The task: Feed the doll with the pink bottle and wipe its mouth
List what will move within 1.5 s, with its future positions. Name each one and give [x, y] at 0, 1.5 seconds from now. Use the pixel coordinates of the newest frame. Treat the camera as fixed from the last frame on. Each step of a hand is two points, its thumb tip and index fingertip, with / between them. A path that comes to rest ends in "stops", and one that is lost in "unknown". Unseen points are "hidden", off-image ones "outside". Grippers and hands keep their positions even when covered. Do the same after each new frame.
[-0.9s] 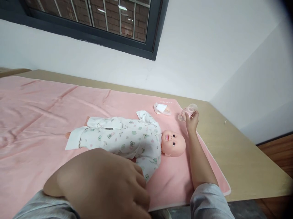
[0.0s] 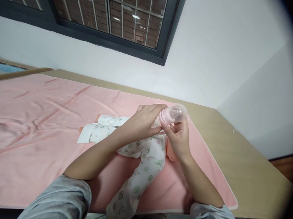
pink baby bottle: [164, 117] [125, 105]
clear bottle cap: [179, 113] [191, 127]
left hand: [162, 126]/[168, 109] [124, 108]/[127, 100]
right hand: [163, 123]/[172, 108] [186, 126]/[195, 125]

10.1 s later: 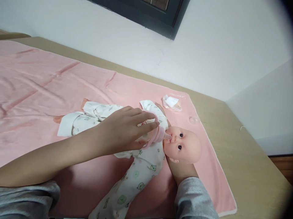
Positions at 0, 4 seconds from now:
pink baby bottle: [150, 133] [111, 83]
left hand: [147, 135]/[156, 126] [116, 84]/[107, 61]

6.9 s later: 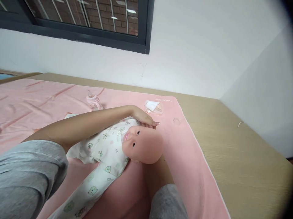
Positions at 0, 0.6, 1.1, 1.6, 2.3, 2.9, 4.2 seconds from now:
baby doll in white pajamas: [110, 145] [111, 147] [114, 147] [120, 148] [107, 147] stops
white tissue: [152, 106] [152, 106] [152, 106] [152, 106] [150, 107] [142, 140] [142, 145]
left hand: [161, 127]/[157, 136] [164, 129]/[160, 139] [166, 128]/[162, 140] [167, 136]/[165, 134] [140, 119]/[142, 111] [114, 137]/[125, 114] [129, 144]/[131, 142]

